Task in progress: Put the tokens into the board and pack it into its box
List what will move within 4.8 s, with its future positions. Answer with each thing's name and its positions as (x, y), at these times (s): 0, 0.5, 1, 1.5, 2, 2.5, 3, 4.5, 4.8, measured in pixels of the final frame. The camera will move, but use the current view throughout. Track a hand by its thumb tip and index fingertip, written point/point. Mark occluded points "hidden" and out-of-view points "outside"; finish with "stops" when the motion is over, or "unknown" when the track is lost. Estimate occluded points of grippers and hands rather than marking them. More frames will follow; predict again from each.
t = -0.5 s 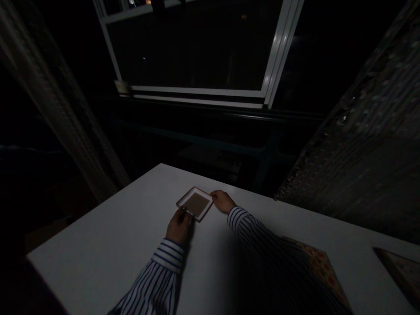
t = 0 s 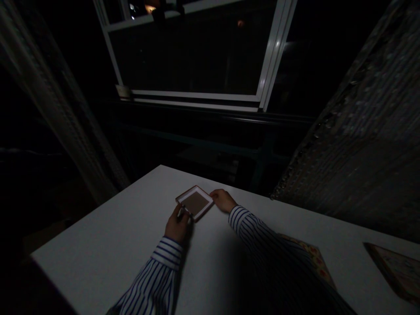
Chinese chess box lid: (195, 202) (198, 201) (211, 203) (234, 211) (268, 225) (301, 243) (318, 251) (329, 230) (330, 233)
right hand: (214, 197)/(208, 197) (219, 197)/(213, 197) (230, 202)/(225, 200) (252, 212)/(247, 207) (288, 233)/(279, 219) (320, 258)/(307, 236) (336, 267)/(321, 244) (348, 251)/(332, 234) (355, 253)/(338, 235)

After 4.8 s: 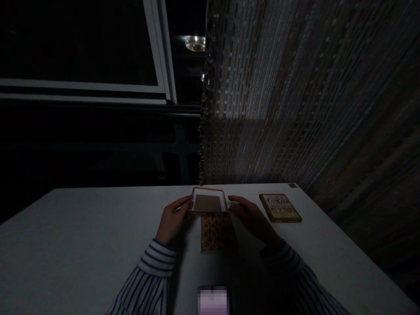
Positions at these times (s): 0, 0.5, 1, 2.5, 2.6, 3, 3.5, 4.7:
Chinese chess box lid: (209, 202) (205, 200) (206, 202) (208, 208) (210, 209) (214, 210) (211, 213) (210, 226)
left hand: (192, 201)/(193, 197) (188, 199)/(191, 197) (190, 199)/(193, 199) (196, 208)/(195, 196) (196, 209)/(196, 196) (201, 213)/(203, 201) (193, 207)/(194, 196) (198, 210)/(200, 204)
right hand: (233, 208)/(228, 198) (223, 217)/(218, 197) (223, 212)/(219, 204) (227, 211)/(220, 195) (226, 212)/(218, 197) (223, 216)/(213, 205) (229, 206)/(223, 192) (227, 206)/(219, 201)

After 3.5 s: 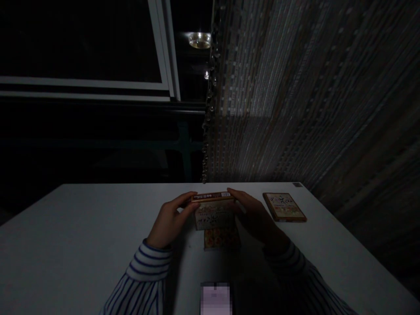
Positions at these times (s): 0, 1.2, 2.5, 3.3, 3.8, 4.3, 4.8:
Chinese chess box lid: (214, 211) (213, 224) (209, 219) (206, 232) (194, 246) (189, 247) (193, 244)
left hand: (197, 204)/(197, 194) (201, 208)/(203, 202) (199, 205)/(202, 200) (194, 218)/(197, 210) (174, 240)/(176, 226) (168, 241)/(171, 226) (173, 236)/(176, 223)
right hand: (233, 205)/(227, 190) (231, 204)/(223, 199) (226, 209)/(222, 196) (224, 225)/(217, 212) (227, 272)/(222, 234) (222, 307)/(217, 266) (225, 291)/(222, 259)

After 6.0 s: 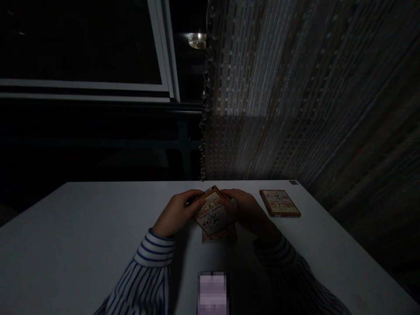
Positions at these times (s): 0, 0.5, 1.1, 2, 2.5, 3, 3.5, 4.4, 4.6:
Chinese chess box lid: (214, 211) (208, 220) (211, 213) (211, 209) (209, 207) (210, 206) (214, 208) (216, 212) (214, 214)
left hand: (206, 200)/(208, 195) (207, 198)/(212, 195) (203, 196)/(203, 187) (200, 196)/(203, 193) (195, 191)/(197, 190) (195, 191)/(197, 191) (197, 196)/(198, 198) (213, 200)/(215, 189) (213, 201)/(215, 186)
right hand: (221, 201)/(216, 194) (219, 208)/(211, 203) (223, 205)/(217, 201) (226, 203)/(222, 195) (230, 195)/(228, 184) (229, 195)/(222, 189) (229, 194)/(225, 188) (222, 202)/(215, 192) (220, 204)/(212, 195)

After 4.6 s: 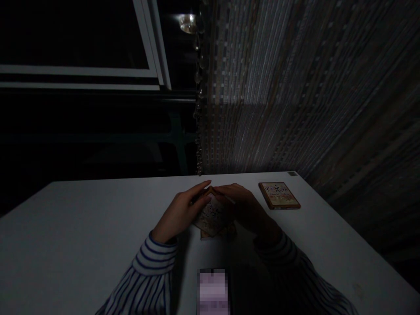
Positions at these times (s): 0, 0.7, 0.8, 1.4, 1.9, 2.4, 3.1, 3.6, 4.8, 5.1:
Chinese chess box lid: (212, 212) (210, 206) (212, 207) (211, 204) (208, 197) (209, 194) (213, 183) (209, 180) (205, 179) (205, 181)
left hand: (210, 198)/(212, 182) (198, 191)/(199, 182) (200, 193)/(200, 183) (197, 191)/(197, 182) (196, 190)/(192, 179) (195, 188)/(189, 175) (200, 193)/(198, 183) (196, 187)/(193, 180) (192, 185)/(187, 178) (191, 184)/(188, 179)
right hand: (219, 201)/(209, 192) (225, 193)/(219, 186) (225, 193)/(219, 186) (230, 189)/(225, 178) (226, 193)/(224, 178) (226, 193)/(222, 180) (232, 185)/(229, 173) (228, 186)/(226, 179) (223, 197)/(219, 185) (223, 197)/(218, 186)

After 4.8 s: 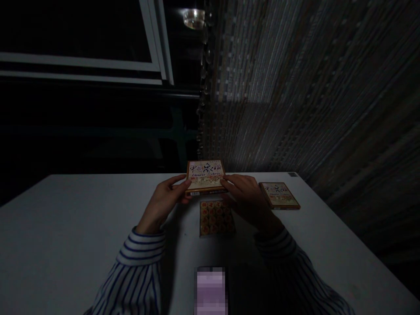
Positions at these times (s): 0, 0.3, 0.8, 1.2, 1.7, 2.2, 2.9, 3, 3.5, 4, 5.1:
Chinese chess box lid: (206, 177) (206, 179) (206, 181) (211, 181) (211, 183) (210, 184) (214, 184) (214, 184) (215, 183) (214, 185) (216, 189)
left hand: (192, 182)/(188, 175) (192, 181)/(189, 176) (190, 180)/(191, 178) (197, 193)/(196, 176) (196, 193)/(197, 180) (194, 191)/(195, 179) (195, 189)/(196, 177) (194, 187)/(195, 175) (196, 182)/(196, 173) (196, 183)/(197, 174) (199, 188)/(202, 181)
right hand: (224, 195)/(220, 182) (223, 195)/(220, 184) (224, 197)/(222, 187) (226, 194)/(225, 185) (226, 195)/(224, 185) (231, 193)/(227, 180) (233, 191)/(229, 181) (234, 190)/(229, 180) (234, 183)/(229, 174) (232, 184)/(228, 174) (234, 186)/(228, 177)

